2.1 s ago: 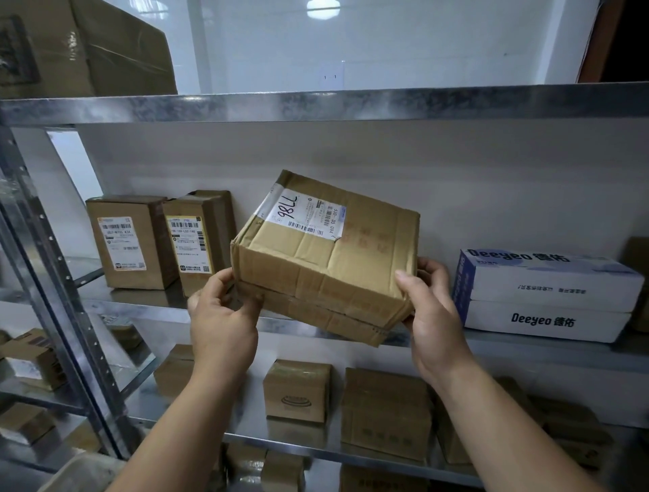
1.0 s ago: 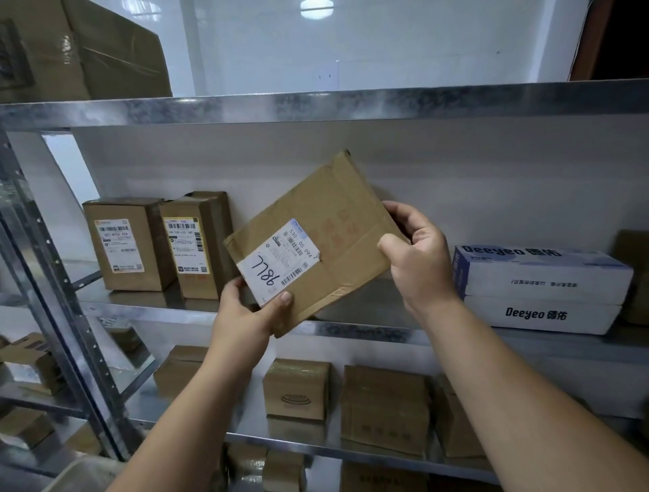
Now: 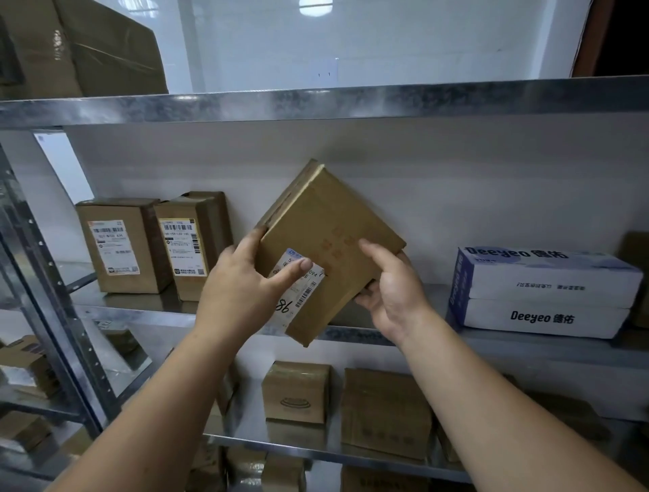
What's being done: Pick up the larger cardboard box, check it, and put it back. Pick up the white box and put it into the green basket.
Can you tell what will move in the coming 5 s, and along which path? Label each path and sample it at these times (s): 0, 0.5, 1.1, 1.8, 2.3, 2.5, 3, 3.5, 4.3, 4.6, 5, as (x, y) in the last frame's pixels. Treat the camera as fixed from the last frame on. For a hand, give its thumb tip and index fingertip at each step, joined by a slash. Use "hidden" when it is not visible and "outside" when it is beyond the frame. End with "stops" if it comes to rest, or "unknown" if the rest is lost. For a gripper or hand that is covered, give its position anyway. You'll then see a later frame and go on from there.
large brown cardboard box labeled 7786: (319, 252) (299, 240) (292, 243) (295, 252) stops
white and purple Deeyeo box: (545, 292) (545, 292) (545, 292) (545, 292) (545, 292) (545, 292) (545, 292) (545, 292) (545, 292) (530, 291) (525, 292)
left hand: (310, 257)/(275, 225) (239, 215)/(261, 225) (235, 214)/(256, 230) (257, 226)/(252, 246) (256, 231)/(239, 240) (256, 235)/(233, 235) (350, 245)/(330, 230) (464, 271)/(430, 254) (471, 274)/(447, 266) (480, 273)/(452, 267) (495, 275)/(469, 270)
right hand: (357, 243)/(363, 235) (317, 231)/(341, 200) (308, 208)/(334, 202) (313, 219)/(334, 221) (323, 227)/(344, 226) (332, 234)/(348, 236) (399, 248)/(403, 247) (518, 270)/(517, 269) (602, 290)/(616, 297) (622, 288)/(642, 290) (620, 289)/(608, 284)

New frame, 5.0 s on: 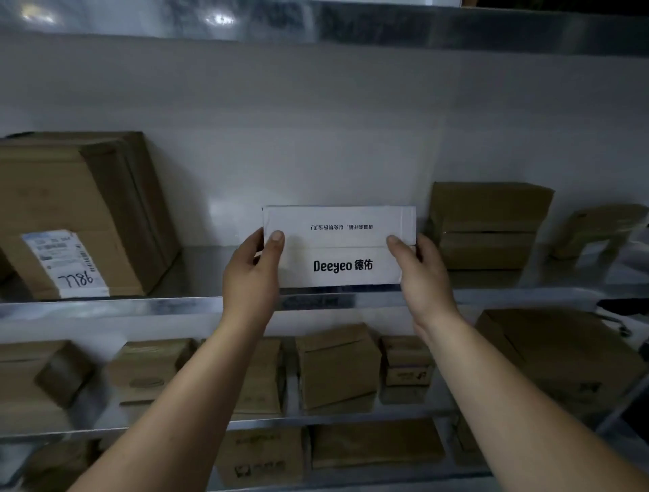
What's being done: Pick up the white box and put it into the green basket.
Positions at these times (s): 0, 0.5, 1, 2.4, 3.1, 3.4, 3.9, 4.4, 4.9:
white and purple Deeyeo box: (340, 246) (312, 243) (310, 243) (300, 253) (303, 253) (315, 258) (315, 225) (300, 274) (304, 279)
left hand: (275, 230)/(269, 227) (247, 235)/(234, 226) (248, 239)/(248, 234) (259, 236)/(271, 253) (267, 271)/(269, 253) (278, 308)/(263, 246) (262, 296)/(266, 228) (248, 231)/(278, 264) (265, 242)/(280, 267)
right hand: (389, 236)/(390, 232) (363, 226)/(364, 218) (370, 233)/(359, 230) (352, 208)/(350, 221) (331, 252)/(341, 242) (328, 290)/(336, 242) (318, 290)/(333, 235) (327, 281)/(344, 225) (324, 290)/(345, 231)

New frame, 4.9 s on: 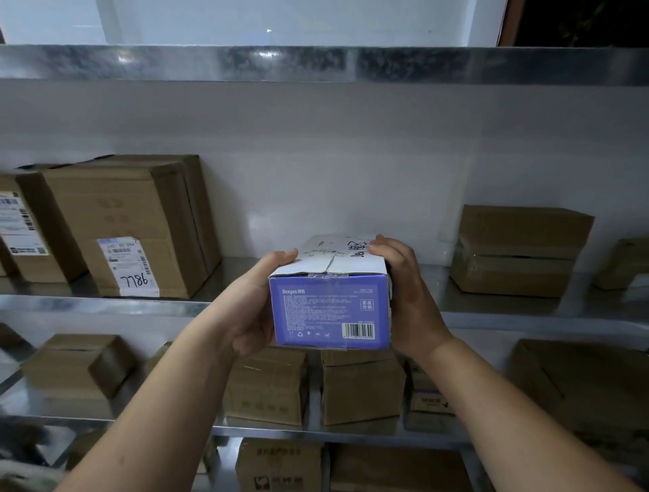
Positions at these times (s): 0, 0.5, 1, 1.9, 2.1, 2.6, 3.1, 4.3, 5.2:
white and purple Deeyeo box: (332, 292) (317, 245) (334, 251) (333, 271) (340, 264) (336, 263) (311, 260) (320, 252) (325, 226)
left hand: (298, 255)/(310, 279) (326, 275)/(287, 203) (301, 302)/(302, 227) (273, 300)/(289, 237) (330, 329)/(310, 235) (324, 312)/(322, 250) (275, 308)/(252, 242) (277, 285)/(269, 236) (272, 283)/(226, 206)
right hand: (350, 303)/(372, 248) (357, 274)/(374, 238) (394, 226)/(366, 241) (389, 242)/(365, 252) (380, 241)/(371, 255) (378, 242)/(361, 265) (396, 218)/(387, 240) (365, 276)/(380, 250) (355, 267)/(397, 234)

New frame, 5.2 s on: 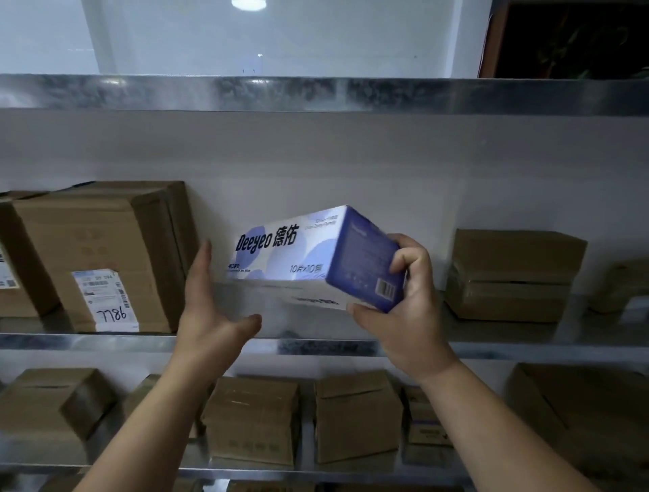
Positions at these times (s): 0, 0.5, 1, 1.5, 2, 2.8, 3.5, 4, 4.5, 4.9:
white and purple Deeyeo box: (314, 259) (323, 294) (322, 295) (317, 299) (304, 298) (324, 349) (305, 307) (310, 311) (321, 376) (291, 452)
left hand: (259, 317)/(209, 239) (315, 334)/(286, 242) (301, 345)/(287, 271) (284, 357)/(280, 293) (262, 295)/(217, 244) (296, 350)/(260, 284) (284, 311)/(252, 282) (289, 317)/(263, 288) (297, 382)/(267, 351) (230, 432)/(228, 410)
right hand: (346, 302)/(389, 266) (334, 327)/(373, 298) (389, 251)/(387, 237) (342, 273)/(324, 274) (321, 294)/(334, 241) (327, 319)/(317, 280) (356, 289)/(366, 275) (359, 293)/(373, 277) (376, 353)/(387, 332) (355, 417)/(372, 386)

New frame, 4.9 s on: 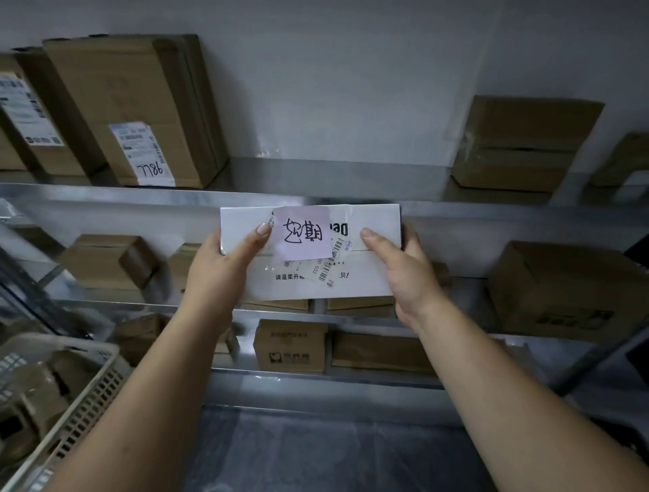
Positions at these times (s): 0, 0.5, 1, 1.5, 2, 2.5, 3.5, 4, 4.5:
white and purple Deeyeo box: (311, 253) (246, 376) (298, 476) outside outside outside outside outside outside
left hand: (267, 223)/(262, 223) (164, 341)/(176, 343) (220, 407)/(229, 415) outside outside outside outside (630, 476)/(603, 491) (631, 424)/(608, 444)
right hand: (362, 233)/(377, 219) (306, 362)/(330, 337) (373, 470)/(400, 438) outside outside outside outside outside outside

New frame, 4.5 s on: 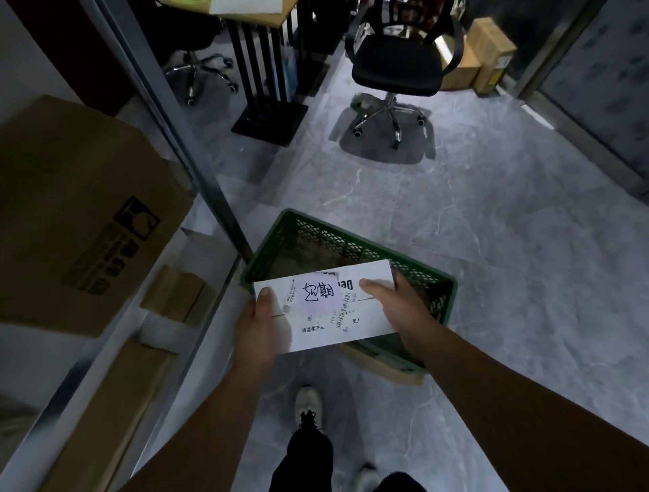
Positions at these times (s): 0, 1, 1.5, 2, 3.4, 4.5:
white and purple Deeyeo box: (326, 306) (309, 274) (301, 266) (289, 270) stops
left hand: (263, 287)/(277, 301) (266, 263)/(270, 270) (276, 267)/(282, 273) (273, 265)/(276, 276) (286, 282)/(283, 263) (261, 244)/(267, 244)
right hand: (359, 281)/(368, 270) (328, 232)/(331, 228) (301, 227)/(308, 216) (293, 238)/(296, 221) (296, 260)/(276, 254) (299, 216)/(296, 218)

